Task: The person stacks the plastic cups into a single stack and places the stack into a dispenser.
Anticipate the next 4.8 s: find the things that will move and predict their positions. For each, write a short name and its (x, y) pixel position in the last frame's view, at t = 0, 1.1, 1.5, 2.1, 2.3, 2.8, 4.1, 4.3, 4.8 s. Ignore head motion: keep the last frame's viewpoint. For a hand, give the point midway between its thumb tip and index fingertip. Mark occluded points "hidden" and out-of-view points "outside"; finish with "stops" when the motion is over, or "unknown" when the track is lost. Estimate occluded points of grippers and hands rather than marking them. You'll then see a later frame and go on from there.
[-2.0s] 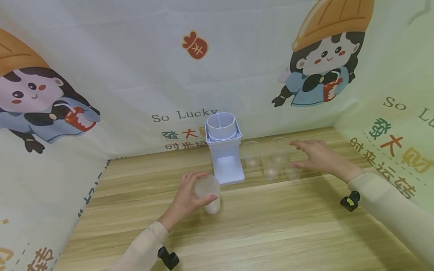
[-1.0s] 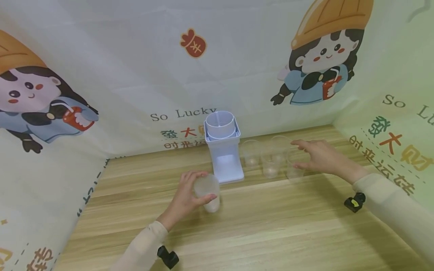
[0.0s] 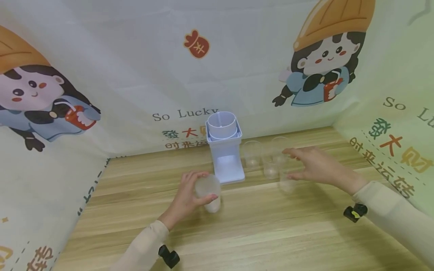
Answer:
clear plastic cup: (290, 175) (272, 177) (268, 178) (262, 181) (258, 182) (249, 182) (235, 170) (232, 169) (225, 164)
right hand: (276, 162) (259, 165) (255, 165) (250, 169) (246, 170) (237, 172) (225, 161) (222, 160) (215, 156)

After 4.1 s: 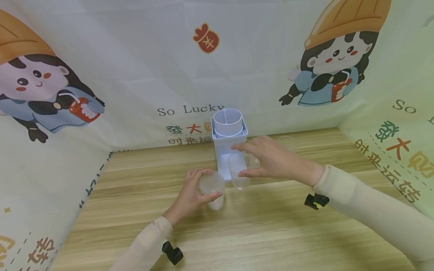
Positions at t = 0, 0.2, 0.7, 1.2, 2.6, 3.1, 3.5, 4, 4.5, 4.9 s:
clear plastic cup: (240, 169) (238, 167) (231, 162) (219, 165) (212, 180) (212, 184) stops
right hand: (230, 159) (228, 158) (221, 154) (210, 153) (201, 170) (201, 174) (201, 175) (201, 176) (202, 177) (206, 176)

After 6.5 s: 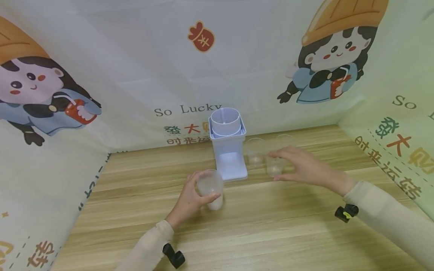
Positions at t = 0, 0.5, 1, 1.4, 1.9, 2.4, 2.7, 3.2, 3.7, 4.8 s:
clear plastic cup: (275, 163) (275, 162) (275, 161) (276, 161) (276, 165) (274, 169) (274, 172) (265, 177) (250, 182) (233, 178)
right hand: (263, 164) (262, 153) (260, 151) (260, 151) (261, 155) (259, 160) (258, 163) (250, 166) (236, 170) (221, 168)

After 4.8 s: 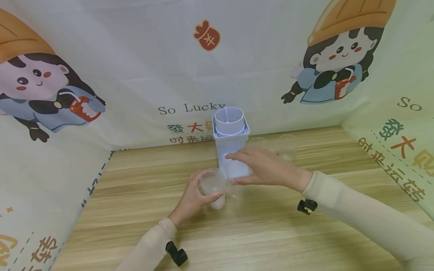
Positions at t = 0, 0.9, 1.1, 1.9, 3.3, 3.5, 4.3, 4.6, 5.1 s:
clear plastic cup: (237, 178) (235, 168) (235, 167) (235, 163) (212, 163) (210, 165) (211, 176) (211, 180) (212, 183)
right hand: (224, 167) (224, 158) (224, 158) (223, 153) (199, 153) (197, 155) (197, 167) (198, 171) (199, 175)

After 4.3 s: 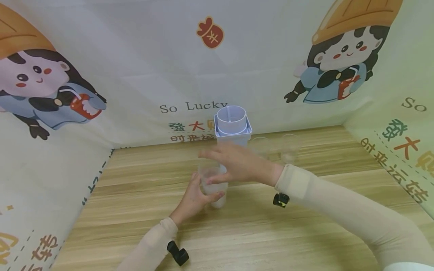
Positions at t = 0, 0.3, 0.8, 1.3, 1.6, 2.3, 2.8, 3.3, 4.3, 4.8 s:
right hand: (199, 167) (199, 171) (200, 174) (201, 176) (202, 176) (204, 173) (213, 172) (230, 174) (249, 172) (253, 161)

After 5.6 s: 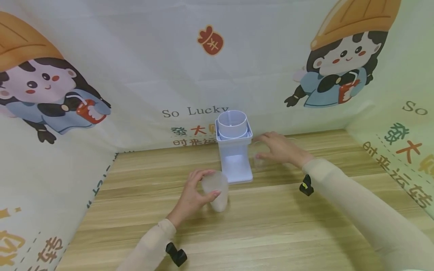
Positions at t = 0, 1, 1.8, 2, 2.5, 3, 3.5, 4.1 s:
clear plastic cup: (260, 154) (262, 155) (276, 159) (279, 164) (283, 178) (277, 183) (267, 182) (244, 171)
right hand: (246, 147) (248, 145) (263, 150) (265, 154) (268, 168) (264, 171) (256, 169) (236, 162)

